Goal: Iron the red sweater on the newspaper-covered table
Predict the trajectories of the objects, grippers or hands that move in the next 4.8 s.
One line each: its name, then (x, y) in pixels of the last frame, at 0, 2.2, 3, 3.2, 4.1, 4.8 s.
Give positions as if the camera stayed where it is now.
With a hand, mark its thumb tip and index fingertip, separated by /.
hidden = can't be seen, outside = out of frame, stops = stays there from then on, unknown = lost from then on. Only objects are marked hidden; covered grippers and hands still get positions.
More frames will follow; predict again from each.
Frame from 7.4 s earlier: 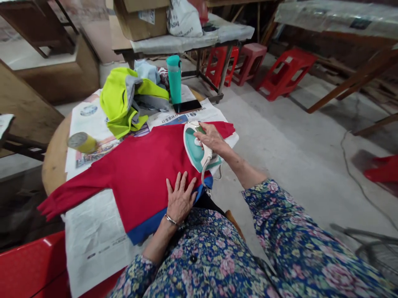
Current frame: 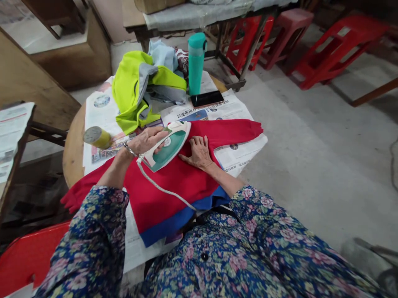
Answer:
teal and white iron: (167, 146) (151, 219) (134, 202) (134, 203) (155, 187) (168, 224)
left hand: (167, 134)/(164, 143) (146, 212)/(147, 225) (121, 180)/(119, 195) (120, 180)/(120, 195) (147, 169)/(147, 183) (164, 211)/(160, 224)

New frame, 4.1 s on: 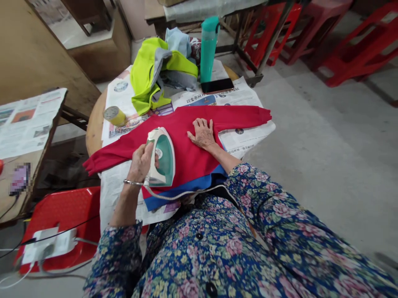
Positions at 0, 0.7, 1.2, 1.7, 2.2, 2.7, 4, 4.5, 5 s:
teal and white iron: (160, 157) (167, 186) (149, 159) (146, 177) (163, 147) hidden (163, 149) (179, 168) (222, 173)
left hand: (154, 140)/(153, 153) (165, 172)/(161, 186) (140, 136)/(139, 149) (140, 165)/(140, 181) (158, 128)/(156, 141) unknown
right hand: (187, 132)/(190, 124) (188, 132)/(190, 125) (188, 132)/(192, 124) (188, 132)/(191, 124) (187, 132)/(190, 124) (186, 132)/(190, 124) (146, 131)/(155, 133) (167, 160)/(174, 160) (215, 160)/(225, 168)

